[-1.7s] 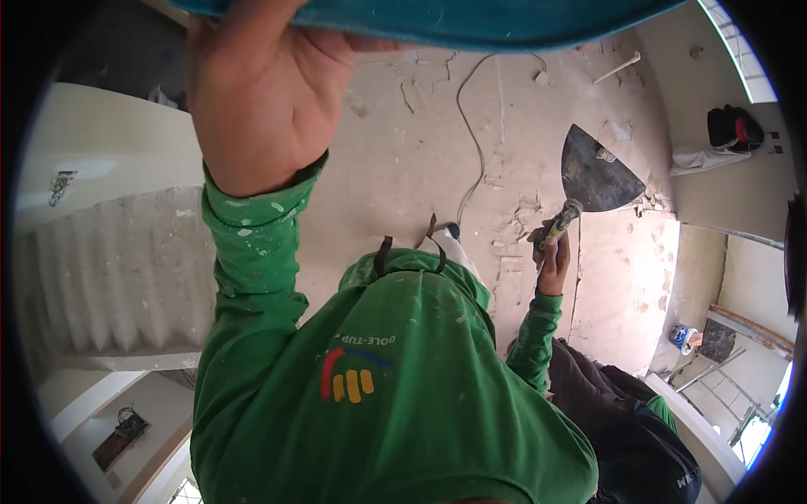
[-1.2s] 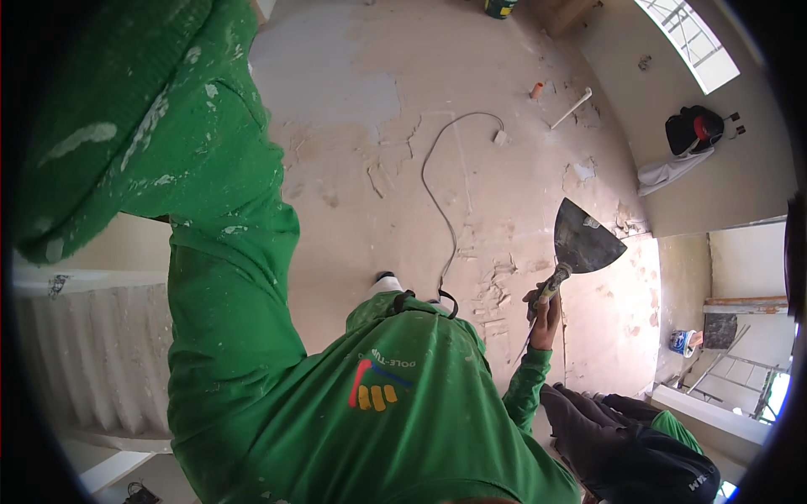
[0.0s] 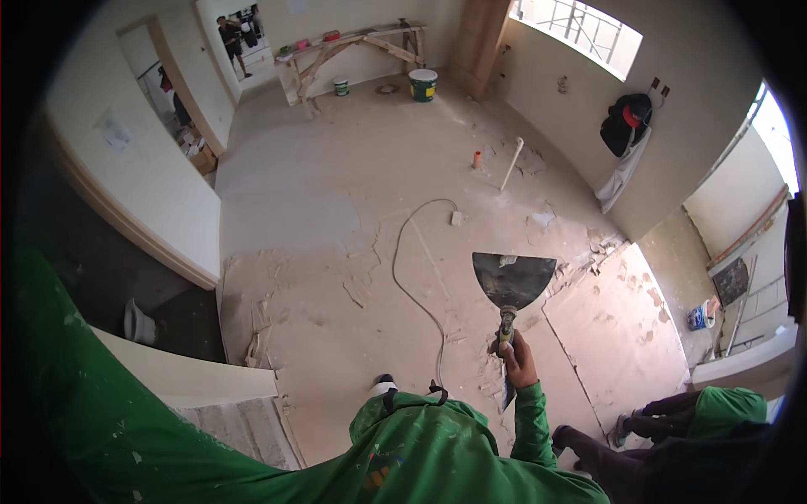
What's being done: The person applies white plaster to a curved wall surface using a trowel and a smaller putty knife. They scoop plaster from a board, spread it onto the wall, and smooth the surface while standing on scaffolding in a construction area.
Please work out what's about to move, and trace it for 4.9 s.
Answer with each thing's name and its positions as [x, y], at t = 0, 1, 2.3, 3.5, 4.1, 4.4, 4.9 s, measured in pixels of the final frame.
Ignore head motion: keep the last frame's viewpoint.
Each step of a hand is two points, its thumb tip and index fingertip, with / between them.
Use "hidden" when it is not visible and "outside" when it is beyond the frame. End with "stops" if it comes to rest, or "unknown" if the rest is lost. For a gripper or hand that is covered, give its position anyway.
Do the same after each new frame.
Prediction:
wide putty knife with handle: [512, 287] [525, 410] hidden hidden hidden hidden hidden
small rectangular steel scraper: [508, 393] hidden outside outside outside stops
right hand: [504, 344]/[499, 340] [464, 440]/[469, 425] outside outside outside outside outside

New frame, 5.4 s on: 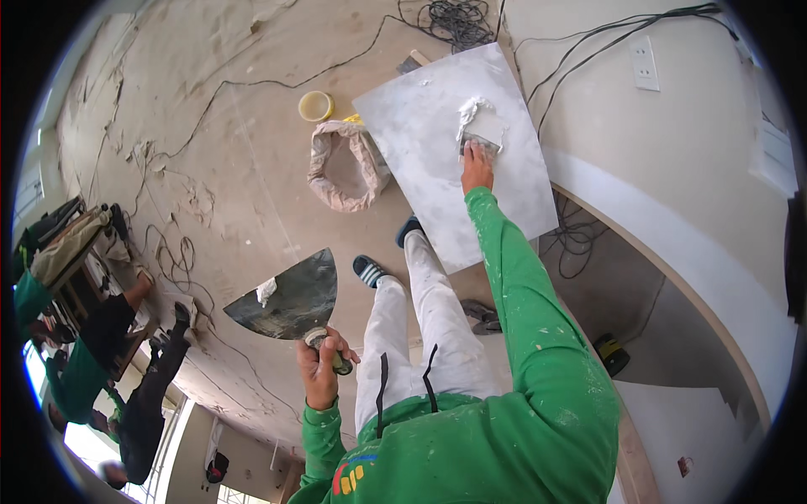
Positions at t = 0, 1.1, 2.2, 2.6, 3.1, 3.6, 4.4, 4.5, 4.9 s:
wide putty knife with handle: [293, 305] [295, 316] [157, 468] [86, 399] [43, 325] hidden hidden hidden hidden
small rectangular steel scraper: [479, 146] [450, 152] [151, 487] [68, 410] hidden hidden hidden hidden hidden
left hand: [330, 338]/[327, 331] [333, 348]/[328, 338] [178, 476]/[174, 468] [106, 416]/[105, 406] [51, 330]/[44, 329] unknown
right hand: [470, 156]/[469, 142] [461, 159]/[453, 149] [157, 479]/[140, 483] [82, 421]/[68, 409] unknown

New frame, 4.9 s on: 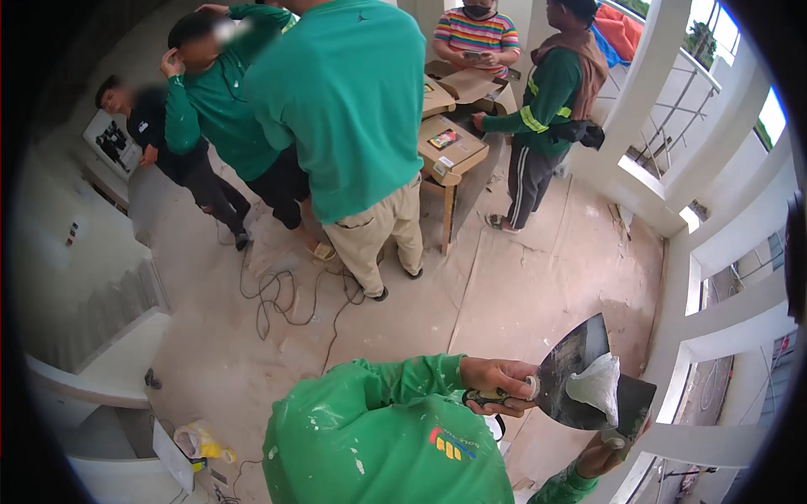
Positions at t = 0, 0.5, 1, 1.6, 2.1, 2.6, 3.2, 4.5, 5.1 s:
wide putty knife with handle: [567, 378] [657, 317] [677, 328] [717, 242] [727, 213] [743, 213] [732, 194] [743, 218] [741, 230]
small rectangular steel scraper: [627, 409] [697, 365] [736, 330] [730, 254] [741, 232] [755, 222] [720, 246] hidden [713, 318]
left hand: [532, 390]/[539, 397] [646, 348]/[656, 335] [664, 321]/[685, 321] [715, 230]/[714, 244] [727, 208]/[724, 216] [738, 205]/[731, 203] [730, 192]/[725, 192] [740, 217]/[737, 220] [740, 226]/[733, 224]
right hand: [624, 445]/[643, 405] [708, 372]/[704, 363] [744, 331]/[738, 323] [728, 267]/[732, 249] [745, 233]/[742, 234] [753, 221]/[750, 215] [725, 244]/[721, 245] [704, 298]/[702, 302] [713, 317]/[711, 320]

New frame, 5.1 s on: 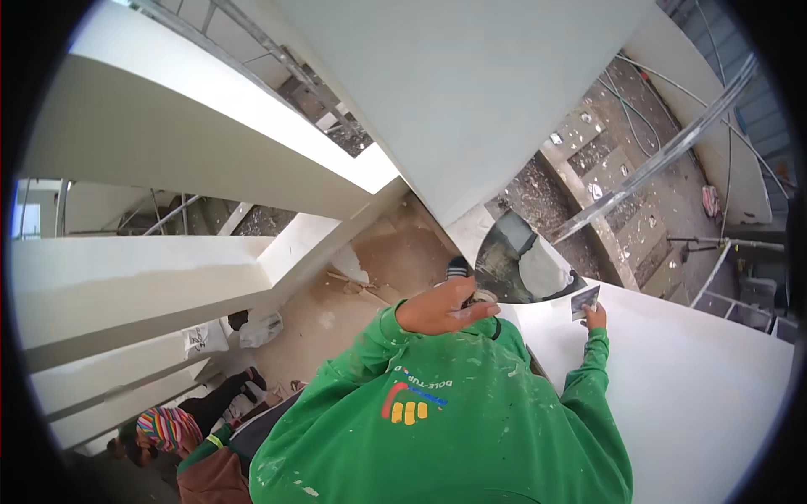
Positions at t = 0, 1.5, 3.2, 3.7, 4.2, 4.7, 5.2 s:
wide putty knife with handle: [517, 267] [515, 261] [551, 216] [543, 221] [649, 89] [647, 36] [610, 17]
small rectangular steel scraper: [585, 302] [557, 284] [671, 168] [672, 171] [675, 171] [671, 189] [673, 198]
left hand: [493, 314]/[466, 313] [504, 296]/[490, 305] [531, 238]/[523, 225] [528, 243]/[521, 229] [650, 118]/[641, 121] [648, 53]/[637, 53] [617, 28]/[611, 31]
right hand: [583, 306]/[584, 303] [558, 289]/[564, 286] [682, 174]/[685, 176] [682, 171]/[685, 171] [682, 173]/[684, 174] [678, 196]/[684, 201] [679, 203]/[683, 210]

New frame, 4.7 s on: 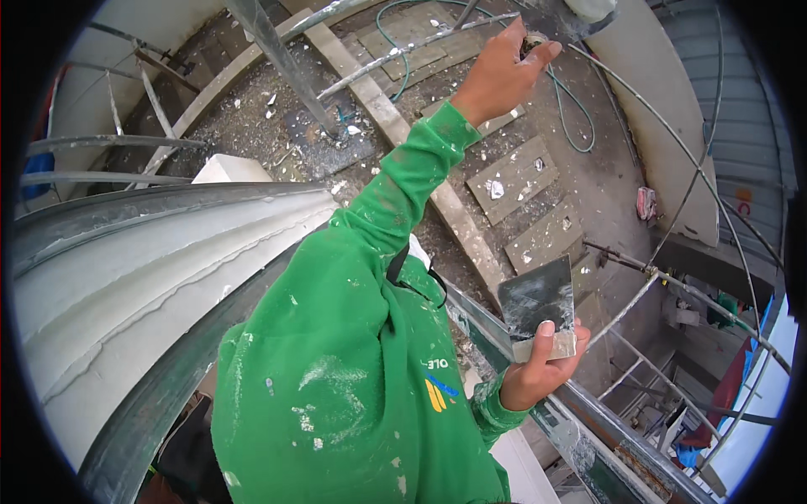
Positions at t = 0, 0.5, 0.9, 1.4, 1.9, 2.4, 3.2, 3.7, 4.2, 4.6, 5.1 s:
wide putty knife with handle: [561, 15] outside outside outside outside outside outside [288, 75] [227, 139] [202, 157] [190, 287]
small rectangular steel scraper: [538, 309] [546, 306] [554, 311] [570, 324] [653, 248] hidden hidden [401, 46] [278, 18] [202, 68] [205, 33]
left hand: [557, 48]/[534, 45] outside/[490, 6] outside outside outside outside/[431, 7] [346, 45]/[340, 70] [315, 88]/[326, 97] [270, 121]/[284, 130] [268, 120]/[275, 130] [256, 156]/[261, 179]
right hand: [547, 326]/[559, 332] [554, 321]/[560, 326] [565, 322]/[567, 328] [571, 337]/[579, 347] [666, 255]/[662, 266] unknown

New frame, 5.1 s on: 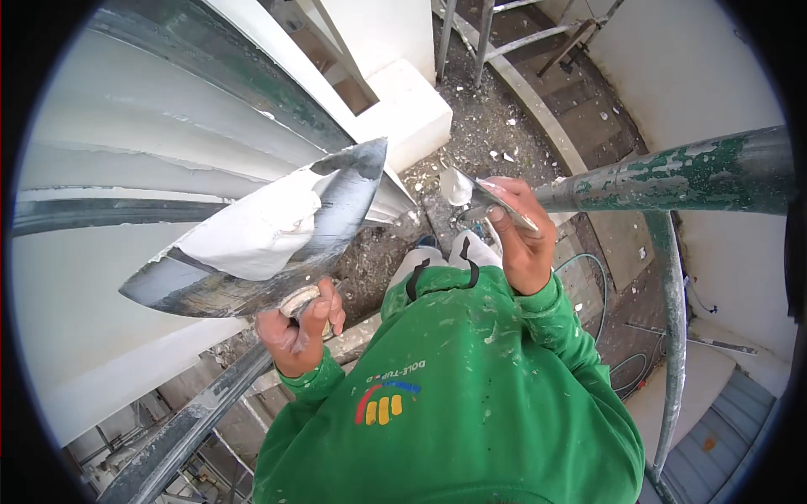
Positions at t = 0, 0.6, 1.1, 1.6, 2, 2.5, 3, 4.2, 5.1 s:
wide putty knife with handle: [267, 246] [395, 298] [376, 320] [359, 294] [353, 319] [192, 482] [268, 430] [164, 359] [156, 406]
small rectangular steel scraper: [485, 199] [465, 53] hidden outside hidden [246, 140] hidden hidden hidden
left hand: [330, 295]/[329, 282] [397, 327]/[396, 328] [377, 345]/[369, 346] [379, 322]/[381, 323] [374, 356]/[384, 357] outside/[248, 482] [303, 471]/[294, 451] [248, 423]/[242, 395] [222, 450]/[225, 443]
right hand: [486, 214]/[478, 193] [498, 61]/[484, 52] unknown

